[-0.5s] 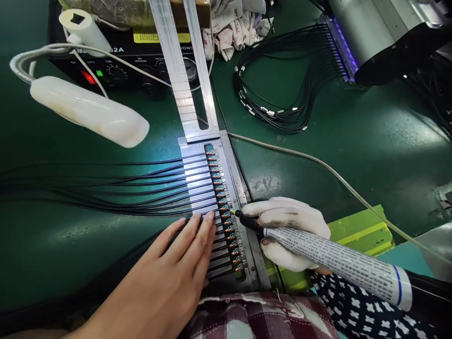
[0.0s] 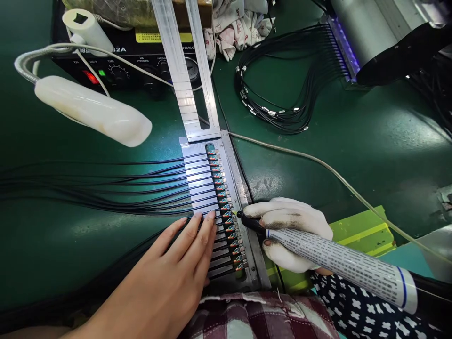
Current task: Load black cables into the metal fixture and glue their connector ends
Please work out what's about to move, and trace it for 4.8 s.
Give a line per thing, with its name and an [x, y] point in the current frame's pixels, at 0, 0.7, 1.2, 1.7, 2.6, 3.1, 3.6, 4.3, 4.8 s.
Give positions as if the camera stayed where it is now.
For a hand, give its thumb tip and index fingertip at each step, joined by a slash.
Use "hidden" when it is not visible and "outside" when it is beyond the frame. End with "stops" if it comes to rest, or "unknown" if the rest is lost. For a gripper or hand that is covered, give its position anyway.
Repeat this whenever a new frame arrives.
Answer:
glue dispenser syringe with printed white wrap: [338, 261] [335, 257] [340, 262] [340, 274] [340, 275] [342, 277] [343, 275] [360, 290] [345, 286]
left hand: [202, 279]/[219, 235] [207, 283]/[219, 235] [206, 275]/[218, 234] [204, 290]/[220, 244] [204, 291]/[220, 244] [203, 293]/[220, 245] [206, 292]/[221, 243] [202, 282]/[219, 243] [207, 291]/[221, 248]
right hand: [261, 241]/[260, 230] [259, 241]/[260, 229] [263, 243]/[263, 230] [262, 250]/[263, 239] [262, 250]/[262, 241] [264, 252]/[264, 242] [263, 251]/[264, 239] [271, 259]/[272, 245] [264, 261]/[265, 247]

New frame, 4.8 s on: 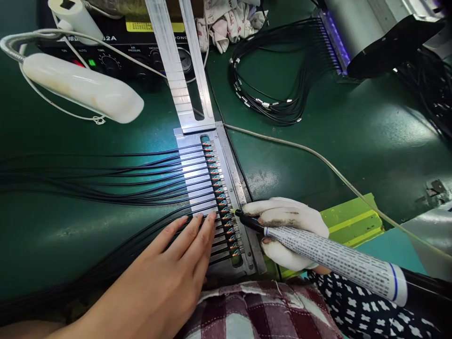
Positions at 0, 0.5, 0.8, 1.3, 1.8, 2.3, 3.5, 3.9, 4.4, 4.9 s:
glue dispenser syringe with printed white wrap: [332, 257] [333, 261] [335, 263] [332, 259] [357, 279] [336, 273] [341, 279] [341, 275] [345, 279] [343, 293]
left hand: [203, 277]/[217, 236] [200, 270]/[216, 236] [201, 268]/[217, 235] [201, 274]/[216, 238] [201, 282]/[217, 242] [201, 286]/[218, 248] [198, 279]/[215, 249] [202, 283]/[217, 249] [198, 282]/[216, 249] [197, 291]/[220, 254]
right hand: [258, 242]/[259, 228] [259, 245]/[258, 232] [261, 245]/[260, 234] [258, 243]/[259, 230] [270, 254]/[270, 240] [262, 249]/[262, 239] [265, 254]/[264, 245] [265, 252]/[263, 242] [267, 257]/[267, 244] [266, 262]/[266, 255]

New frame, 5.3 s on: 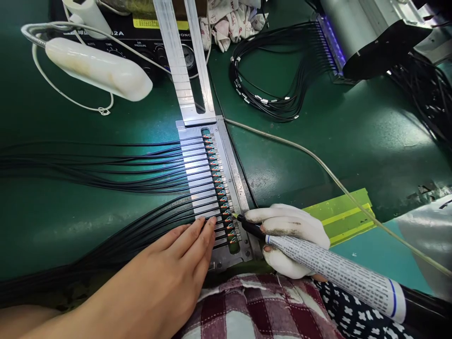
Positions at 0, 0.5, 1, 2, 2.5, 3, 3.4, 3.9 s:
glue dispenser syringe with printed white wrap: [332, 267] [335, 271] [335, 270] [347, 285] [336, 280] [337, 283] [341, 286] [342, 287]
right hand: [262, 245]/[261, 236] [264, 247]/[263, 239] [265, 246]/[263, 239] [268, 255]/[268, 245] [262, 256]/[263, 244] [261, 258]/[262, 246] [264, 262]/[265, 252] [264, 261]/[265, 251]

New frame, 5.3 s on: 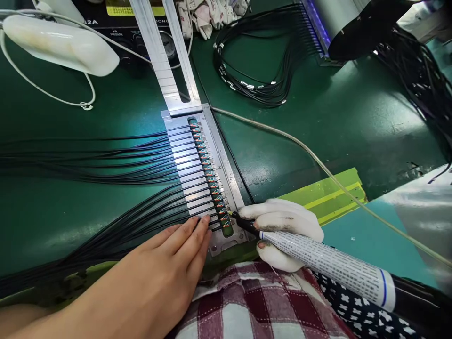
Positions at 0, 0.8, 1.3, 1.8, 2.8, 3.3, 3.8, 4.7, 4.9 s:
glue dispenser syringe with printed white wrap: [325, 260] [326, 260] [330, 262] [328, 260] [324, 258] [329, 263] [344, 279] [332, 274] [331, 272]
left hand: [189, 272]/[215, 238] [192, 276]/[217, 239] [192, 273]/[216, 238] [191, 271]/[215, 238] [191, 266]/[213, 237] [193, 263]/[213, 235] [197, 278]/[218, 247] [199, 273]/[218, 245] [198, 274]/[219, 246]
right hand: [252, 248]/[253, 233] [254, 248]/[255, 234] [256, 247]/[256, 237] [255, 248]/[254, 234] [254, 244]/[254, 233] [256, 249]/[255, 236] [264, 254]/[263, 245] [258, 257]/[258, 246] [256, 256]/[258, 243]

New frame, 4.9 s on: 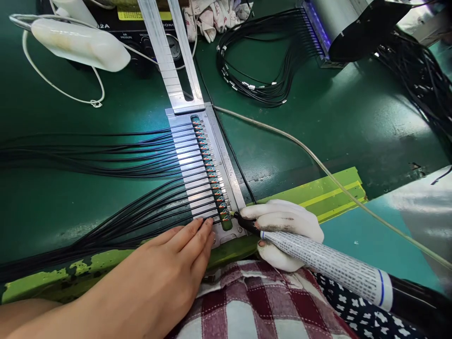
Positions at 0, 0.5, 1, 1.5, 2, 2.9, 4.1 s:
glue dispenser syringe with printed white wrap: [324, 260] [329, 265] [328, 265] [328, 262] [323, 257] [330, 269] [333, 273]
right hand: [253, 246]/[255, 233] [256, 250]/[257, 238] [257, 248]/[256, 238] [258, 247]/[256, 237] [256, 241]/[255, 231] [259, 250]/[259, 241] [261, 255]/[260, 247]

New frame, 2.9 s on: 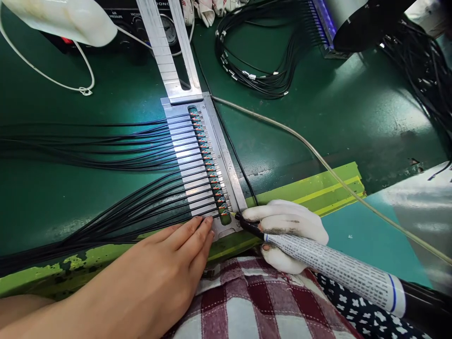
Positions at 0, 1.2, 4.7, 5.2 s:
glue dispenser syringe with printed white wrap: [331, 264] [335, 268] outside outside
right hand: [259, 245]/[259, 236] [261, 249]/[260, 242] outside outside

